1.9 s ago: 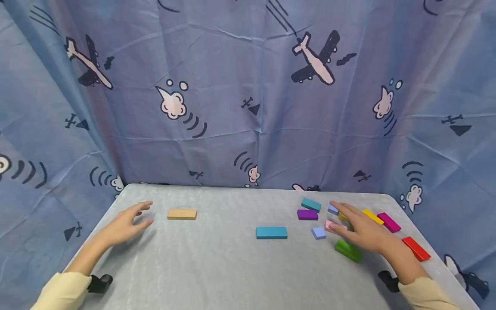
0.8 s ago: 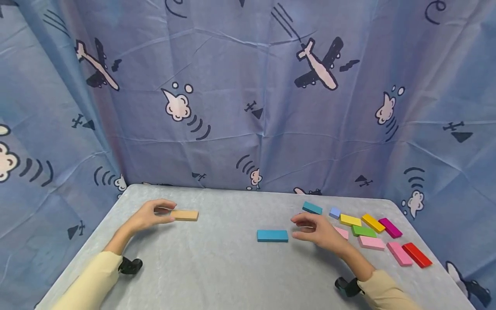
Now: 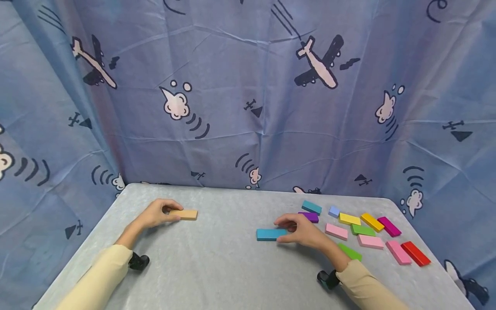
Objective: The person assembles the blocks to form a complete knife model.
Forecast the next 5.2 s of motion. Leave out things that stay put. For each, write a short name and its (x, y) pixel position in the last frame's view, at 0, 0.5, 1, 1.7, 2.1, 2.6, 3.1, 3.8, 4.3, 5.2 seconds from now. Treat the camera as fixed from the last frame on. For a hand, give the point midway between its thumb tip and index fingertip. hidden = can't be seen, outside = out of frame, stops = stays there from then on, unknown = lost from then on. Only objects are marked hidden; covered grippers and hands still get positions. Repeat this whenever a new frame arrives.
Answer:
long blue block: (272, 234) (272, 235) (271, 234) (261, 224) (253, 221) (240, 219) (224, 218) (211, 218) stops
right hand: (285, 232) (283, 234) (281, 234) (273, 224) (264, 220) (250, 220) (235, 218) (222, 218) (220, 216) (219, 216)

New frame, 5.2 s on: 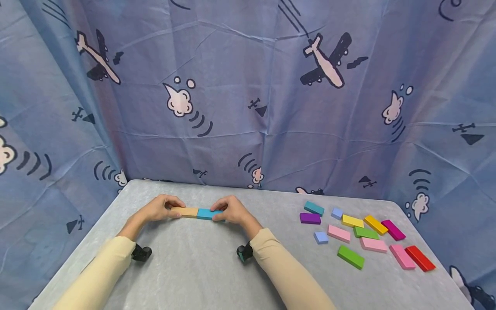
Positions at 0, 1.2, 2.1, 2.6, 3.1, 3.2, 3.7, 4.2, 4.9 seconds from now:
purple block: (310, 218) (310, 218) (310, 218) (310, 218) (311, 219) (311, 219) (308, 215) (301, 211) (279, 213)
right hand: (221, 215) (252, 208) (310, 209) (318, 217) (317, 218) (317, 218) (314, 214) (305, 210) (283, 212)

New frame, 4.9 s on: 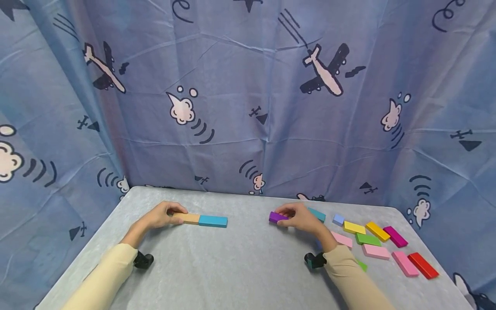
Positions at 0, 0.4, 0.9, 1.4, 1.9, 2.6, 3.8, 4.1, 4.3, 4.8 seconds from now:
purple block: (280, 219) (266, 220) (252, 221) (240, 223) (236, 223) stops
right hand: (284, 217) (271, 219) (257, 221) (246, 223) (242, 223) (254, 218) (310, 207) (312, 208) (313, 209) (315, 211)

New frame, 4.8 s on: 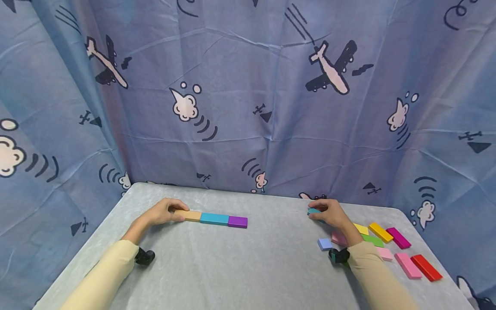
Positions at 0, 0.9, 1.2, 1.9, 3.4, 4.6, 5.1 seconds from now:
short teal block: (318, 214) (311, 212) (309, 213) (300, 216) (259, 224) stops
right hand: (318, 211) (313, 209) (310, 210) (302, 212) (262, 222) (259, 223) (278, 218)

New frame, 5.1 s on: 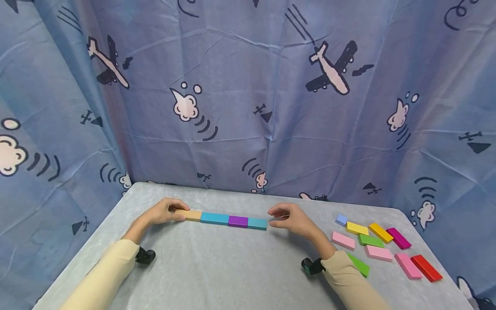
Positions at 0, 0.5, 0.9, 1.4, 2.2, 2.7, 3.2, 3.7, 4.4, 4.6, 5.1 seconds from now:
green block: (357, 264) (357, 264) (357, 264) (357, 264) (355, 265) (356, 266) (351, 261) (330, 249) (302, 235) (297, 232) (286, 227)
right hand: (278, 218) (300, 226) (322, 233) (347, 242) (353, 258) (355, 261) (350, 256) (332, 244) (304, 232) (298, 230) (289, 226)

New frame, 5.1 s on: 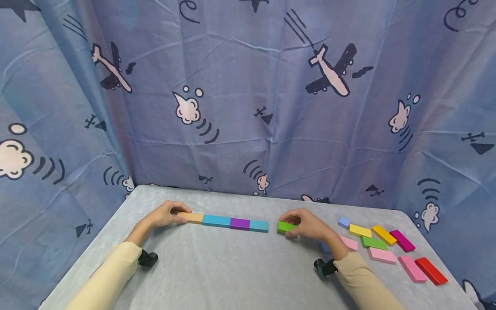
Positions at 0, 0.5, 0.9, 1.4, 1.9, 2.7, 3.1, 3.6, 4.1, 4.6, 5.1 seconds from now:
light pink block: (346, 243) (346, 243) (346, 243) (346, 243) (346, 243) (346, 243) (346, 243) (345, 241) (335, 232) (316, 226) (293, 223)
right hand: (290, 228) (284, 228) (281, 229) (287, 227) (317, 227) (346, 236) (347, 240) (346, 238) (337, 229) (319, 223) (297, 221)

